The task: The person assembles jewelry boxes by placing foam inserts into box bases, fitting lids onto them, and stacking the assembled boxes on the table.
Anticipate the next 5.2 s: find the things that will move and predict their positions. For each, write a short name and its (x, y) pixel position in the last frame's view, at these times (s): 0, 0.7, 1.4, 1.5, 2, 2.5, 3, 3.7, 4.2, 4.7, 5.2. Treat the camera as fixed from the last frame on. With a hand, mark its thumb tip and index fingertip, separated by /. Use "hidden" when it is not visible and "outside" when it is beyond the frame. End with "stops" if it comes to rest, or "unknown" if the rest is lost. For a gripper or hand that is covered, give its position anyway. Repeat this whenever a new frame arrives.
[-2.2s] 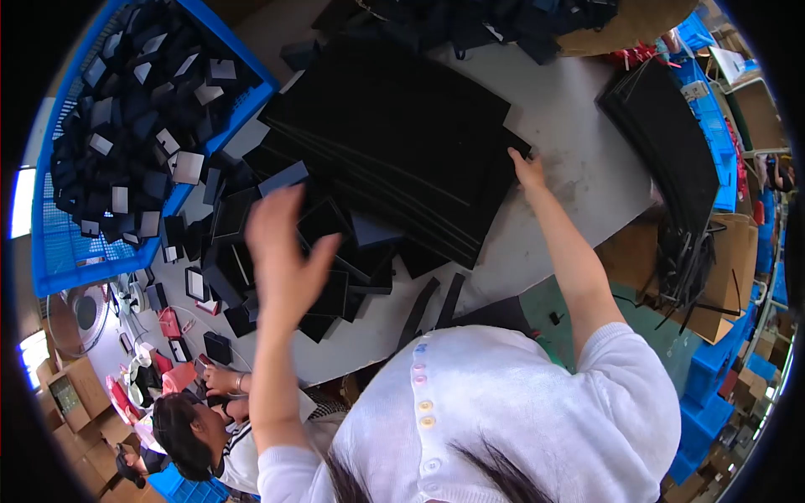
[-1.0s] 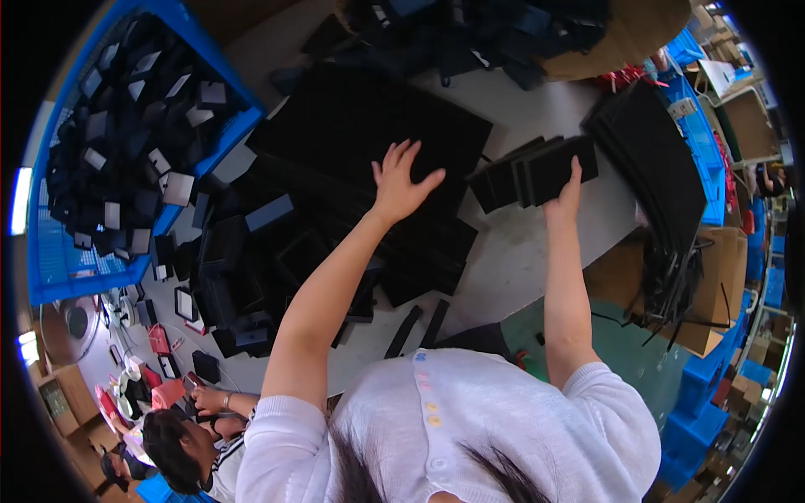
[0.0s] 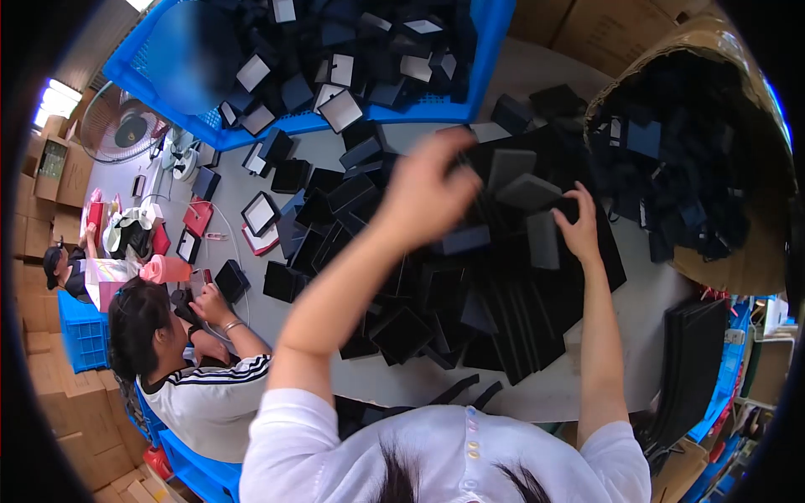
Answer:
navy box base with white interior: (340, 111) (386, 102) (436, 213) (386, 210) (386, 210) (386, 210) (386, 210) (386, 210) (386, 210) hidden hidden
black foam insert: hidden (572, 167) (439, 213) (386, 207) (386, 207) (386, 207) (386, 207) (386, 207) (386, 207) hidden hidden
navy box base with white interior: (277, 147) (277, 147) (277, 147) (277, 147) (297, 132) (435, 185) (421, 222) (436, 243) stops
black foam insert: hidden hidden hidden (499, 169) (560, 159) (445, 182) (430, 222) (441, 243) stops
navy box base with white interior: (260, 213) (260, 213) (260, 213) (260, 213) (260, 213) (260, 213) (260, 213) (265, 213) (306, 164) (459, 207) (347, 211)
black foam insert: hidden hidden hidden hidden (492, 159) (492, 159) (492, 159) (494, 169) (512, 148) (468, 213) (352, 213)
left hand: (469, 178)/(458, 139) (373, 116)/(366, 82) (427, 210)/(410, 146) (367, 181)/(348, 125) (300, 137)/(291, 145) (437, 239)/(403, 128) (415, 229)/(374, 166) (258, 222)/(252, 227) (283, 162)/(287, 138) (443, 171)/(457, 151) (338, 185)/(320, 130)
right hand: (559, 211)/(578, 190) (556, 190)/(581, 153) (482, 190)/(486, 139) (497, 187)/(490, 143) (544, 157)/(547, 137) (452, 149)/(450, 118) (421, 184)/(426, 157) (492, 199)/(487, 161) (519, 162)/(527, 138) (474, 187)/(488, 147) (583, 223)/(602, 182)

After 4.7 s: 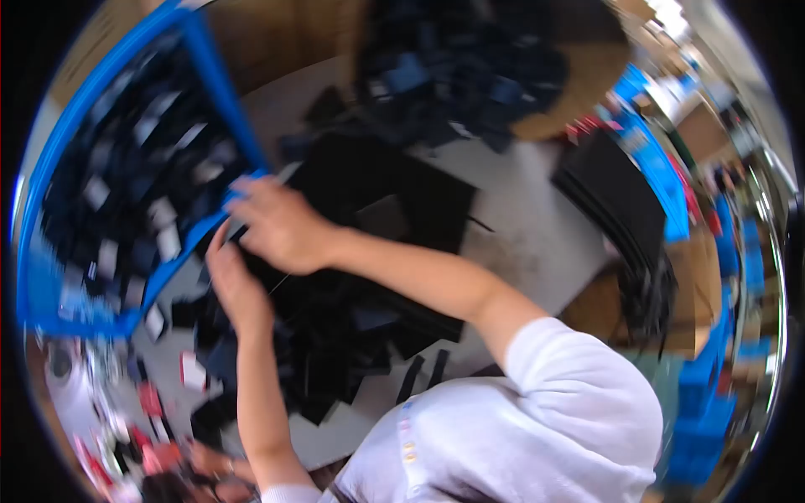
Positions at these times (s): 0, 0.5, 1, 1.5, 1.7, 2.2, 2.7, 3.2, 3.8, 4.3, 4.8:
navy box base with white interior: (260, 258) (209, 313) hidden hidden hidden hidden hidden hidden hidden hidden hidden
black foam insert: (264, 258) (211, 315) hidden hidden hidden hidden hidden hidden hidden hidden hidden
navy box base with white interior: (155, 323) (157, 322) (159, 321) (157, 276) (220, 244) (300, 245) (290, 299) (290, 299) (290, 299) hidden hidden
black foam insert: hidden (379, 166) (422, 231) (366, 192) (264, 241) (302, 245) (291, 297) (291, 297) (291, 297) hidden hidden
navy box base with white interior: hidden hidden (169, 239) (169, 239) (169, 239) (169, 239) (169, 239) (172, 237) (177, 224) (342, 243) (355, 267)
black foam insert: hidden hidden hidden hidden hidden hidden (401, 172) (408, 178) (397, 190) (368, 235) (358, 266)
left hand: (227, 245)/(232, 223) (188, 302)/(159, 275) (160, 318)/(152, 337) (152, 287)/(141, 275) (199, 246)/(187, 216) (300, 258)/(257, 205) (203, 249)/(193, 220) (190, 234)/(185, 240) (193, 228)/(190, 230) (354, 269)/(329, 177) (373, 304)/(350, 222)
right hand: (251, 239)/(239, 207) (372, 188)/(364, 146) (419, 237)/(408, 212) (356, 204)/(338, 177) (278, 245)/(249, 221) (313, 236)/(295, 184) (397, 159)/(396, 137) (385, 150)/(393, 142) (401, 135)/(406, 121) (393, 175)/(396, 162) (361, 221)/(339, 191)

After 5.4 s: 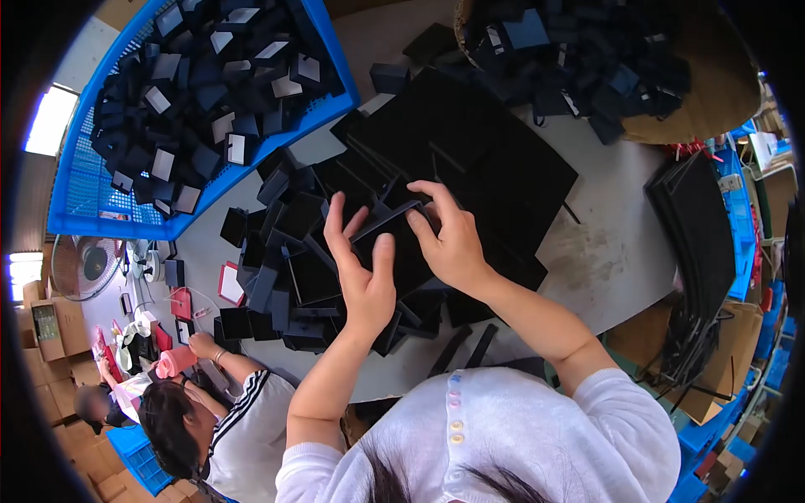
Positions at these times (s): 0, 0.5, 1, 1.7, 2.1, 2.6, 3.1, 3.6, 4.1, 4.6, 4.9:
navy box base with white interior: (396, 248) (325, 268) (325, 268) hidden hidden hidden hidden hidden hidden hidden hidden
black foam insert: (399, 253) (323, 267) (323, 267) hidden hidden hidden hidden hidden hidden hidden hidden
navy box base with white interior: (238, 148) (238, 148) (217, 154) (404, 179) (296, 269) (302, 274) (302, 274) hidden hidden hidden hidden
black foam insert: hidden (474, 165) (436, 156) (361, 170) (281, 262) (302, 274) (302, 274) hidden hidden hidden hidden
navy box base with white interior: hidden hidden hidden hidden hidden (243, 125) (268, 118) (357, 166) (334, 185) (279, 265) (279, 265)
black foam insert: hidden hidden hidden hidden hidden (459, 181) (488, 155) (368, 169) (335, 187) (277, 267) (277, 267)
navy box base with white interior: hidden hidden hidden hidden hidden (227, 125) (227, 125) (227, 125) (227, 125) (248, 129) (247, 124)
black foam insert: hidden hidden hidden hidden hidden hidden hidden hidden hidden (442, 189) (473, 164)
left hand: (386, 239)/(342, 196) (230, 158)/(219, 162) (223, 161)/(217, 155) (405, 184)/(392, 137) (344, 279)/(308, 224) (248, 147)/(240, 140) (273, 129)/(246, 108) (337, 150)/(330, 117) (322, 184)/(287, 132) (264, 134)/(242, 140) (266, 123)/(232, 126)
right hand: (414, 214)/(417, 186) (450, 160)/(461, 128) (450, 153)/(464, 115) (442, 204)/(457, 131) (463, 286)/(467, 241) (467, 196)/(450, 155) (474, 163)/(480, 120) (356, 194)/(344, 146) (410, 117)/(409, 90) (446, 193)/(447, 177) (498, 179)/(504, 153)

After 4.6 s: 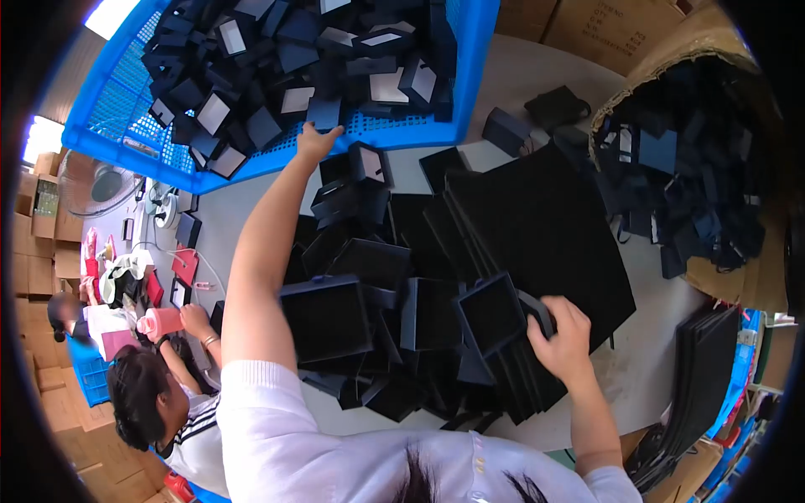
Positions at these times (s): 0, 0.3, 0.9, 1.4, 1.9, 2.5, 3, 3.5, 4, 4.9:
navy box base with white interior: (324, 113) (325, 104) (445, 274) (463, 434) (440, 468) (412, 416) (412, 416) (412, 416) hidden hidden
black foam insert: (537, 313) (578, 303) (470, 269) (454, 422) (438, 463) (412, 415) (412, 415) (412, 415) hidden hidden
bunch of black foam inserts: hidden hidden hidden hidden (543, 452) (542, 419) (554, 404) (679, 388) (583, 282) hidden
navy box base with white interior: (369, 165) (369, 165) (369, 165) (369, 165) (369, 165) (369, 165) (369, 165) (369, 165) (369, 165) (482, 234)
left hand: (342, 129)/(313, 122) (348, 114)/(307, 100) (440, 341)/(431, 202) (476, 457)/(473, 404) (447, 479)/(435, 442) (542, 397)/(516, 376) (547, 344)/(517, 325) (554, 431)/(542, 389) (528, 220)/(530, 193) (455, 222)/(459, 160)
right hand: (537, 317)/(548, 304) (588, 321)/(606, 298) (515, 270)/(519, 239) (495, 433)/(508, 407) (470, 500)/(474, 479) (556, 390)/(552, 373) (561, 389)/(563, 363) (697, 391)/(693, 349) (597, 256)/(595, 240) (582, 287)/(621, 255)

